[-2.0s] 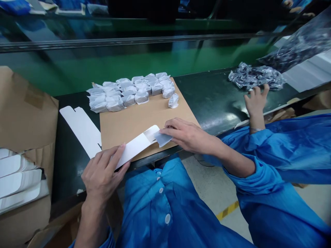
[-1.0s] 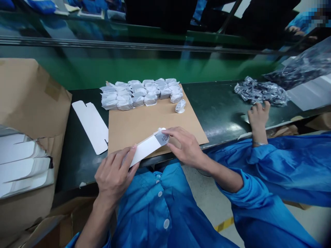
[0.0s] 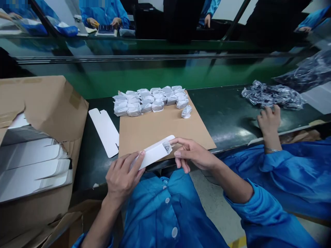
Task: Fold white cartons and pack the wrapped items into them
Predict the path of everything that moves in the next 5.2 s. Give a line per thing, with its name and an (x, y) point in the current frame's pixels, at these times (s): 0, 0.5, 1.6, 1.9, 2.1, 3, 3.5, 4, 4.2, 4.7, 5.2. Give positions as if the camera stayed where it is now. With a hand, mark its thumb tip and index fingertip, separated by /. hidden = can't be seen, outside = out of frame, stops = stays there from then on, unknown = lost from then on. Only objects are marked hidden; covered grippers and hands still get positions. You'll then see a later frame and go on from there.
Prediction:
white carton (first): (149, 156) (173, 138) (211, 119) (211, 119) hidden hidden hidden hidden hidden hidden hidden
white carton (second): (105, 131) (105, 131) (155, 169) (158, 159) (155, 174) (164, 156) (163, 131) (145, 163) (141, 167) (143, 174) (146, 180)
left hand: (140, 163)/(142, 152) (143, 149)/(133, 133) (118, 178)/(123, 160) (125, 157)/(133, 149) (134, 167)/(132, 155) (141, 166)/(144, 157) (120, 151)/(115, 136) (156, 155)/(136, 132) (156, 164)/(144, 146) (154, 165)/(146, 149) (156, 170)/(144, 145)
right hand: (172, 157)/(163, 145) (190, 131)/(192, 137) (159, 176)/(156, 170) (158, 175)/(153, 147) (167, 177)/(151, 175) (162, 165)/(151, 149) (164, 143)/(165, 131) (152, 155)/(150, 136) (158, 144)/(151, 140) (151, 154)/(149, 148) (154, 162)/(145, 156)

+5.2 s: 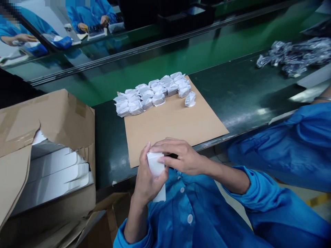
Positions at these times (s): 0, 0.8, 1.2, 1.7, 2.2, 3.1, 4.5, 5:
white carton (second): (157, 175) (154, 156) (150, 149) (147, 154) (144, 159) (140, 153) (146, 161) hidden
white wrapped item (second): (190, 99) (190, 99) (191, 111) (186, 117) (168, 147) (182, 121) hidden hidden
left hand: (165, 165)/(148, 143) (139, 141)/(134, 136) (151, 152)/(147, 133) (151, 155)/(148, 144) (153, 159)/(147, 148) (147, 153)/(138, 142) (154, 159)/(150, 147) (156, 159)/(148, 145)
right hand: (159, 159)/(149, 154) (183, 112)/(173, 110) (191, 108)/(192, 104) (184, 127)/(185, 116) (175, 151)/(166, 148) (180, 124)/(179, 115) (168, 168)/(159, 148) unknown

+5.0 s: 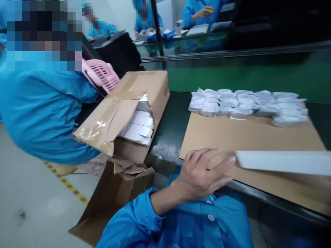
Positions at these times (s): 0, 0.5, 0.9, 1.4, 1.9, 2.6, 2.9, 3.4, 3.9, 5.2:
stack of flat white carton blanks: (139, 128) (139, 128) (136, 128) (161, 178) (241, 152) (258, 157) (253, 155) (249, 153) (257, 153) (245, 163)
white paper band: hidden hidden hidden (167, 162) (238, 149) (253, 147) (250, 152) (244, 150) (254, 147) (227, 169)
left hand: (224, 173)/(226, 155) (128, 141)/(128, 138) (118, 132)/(122, 132) (154, 176)/(155, 164) (230, 146)/(227, 139) (250, 151)/(249, 150) (239, 145)/(234, 147) (230, 140)/(221, 129) (264, 147)/(243, 132) (247, 124)/(237, 104)

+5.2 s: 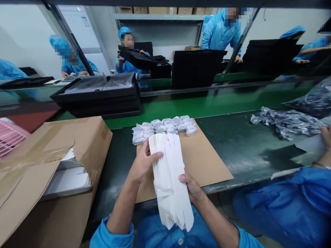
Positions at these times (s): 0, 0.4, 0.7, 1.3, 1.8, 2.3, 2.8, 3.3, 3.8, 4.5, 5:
stack of flat white carton blanks: (170, 179) (167, 178) (165, 177) (166, 178) (175, 168) (165, 168) (162, 173) (149, 185) (144, 180) (112, 162) (107, 161)
white paper band: (163, 191) (150, 181) (150, 181) (144, 178) (143, 172) (145, 154) (148, 128) (156, 162) (140, 247) (124, 187) (137, 169)
left hand: (162, 149)/(156, 135) (155, 154)/(150, 141) (153, 155)/(141, 143) (148, 155)/(138, 145) (120, 144)/(118, 139) (153, 163)/(146, 147) (102, 173)/(134, 159) (131, 185)/(130, 175) (119, 170)/(111, 158) (119, 193)/(89, 189) (115, 198)/(83, 196)
right hand: (177, 177)/(168, 165) (176, 175)/(167, 168) (174, 176)/(168, 164) (177, 174)/(171, 169) (178, 164)/(170, 156) (168, 172)/(162, 160) (156, 193)/(150, 186) (143, 196)/(133, 185) (143, 178)/(140, 168) (115, 166)/(119, 167) (137, 148)/(132, 141)

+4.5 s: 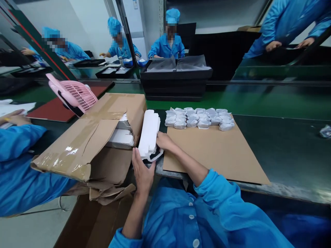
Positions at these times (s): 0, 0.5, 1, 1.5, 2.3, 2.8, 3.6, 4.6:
white carton (third): hidden hidden hidden hidden hidden (148, 129) (189, 152) (208, 169)
white paper band: (155, 156) (170, 145) (126, 178) (143, 194) hidden hidden hidden hidden
left hand: (153, 158)/(135, 147) (151, 160)/(133, 150) (134, 173)/(134, 163) (148, 179)/(152, 171) (114, 209)/(113, 217) (155, 138)/(152, 133) (189, 174)/(191, 162) (181, 161)/(183, 160)
right hand: (151, 138)/(153, 141) (173, 128)/(169, 121) (138, 182)/(132, 168) (152, 185)/(148, 182) (160, 208)/(154, 194) (190, 176)/(185, 168) (194, 151)/(190, 151) (206, 172)/(199, 159)

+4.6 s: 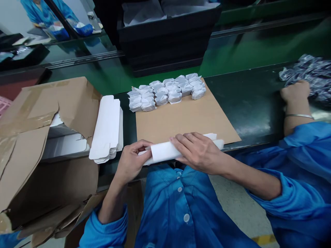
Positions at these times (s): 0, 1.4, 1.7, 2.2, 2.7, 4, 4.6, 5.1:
white carton (third): (181, 149) (163, 159) (163, 162) (167, 163) (157, 149) (145, 147) (148, 153) (149, 145)
white wrapped item (third): (148, 105) (148, 105) (148, 105) (148, 105) (148, 105) (160, 127) (171, 140) (174, 133)
left hand: (152, 150)/(154, 148) (172, 149)/(151, 127) (172, 151)/(159, 126) (167, 144)/(155, 130) (159, 152)/(161, 138) (149, 151)/(141, 135) (154, 152)/(152, 136) (159, 150)/(149, 133)
right hand: (179, 154)/(170, 142) (161, 136)/(160, 133) (165, 143)/(160, 141) (167, 152)/(165, 135) unknown

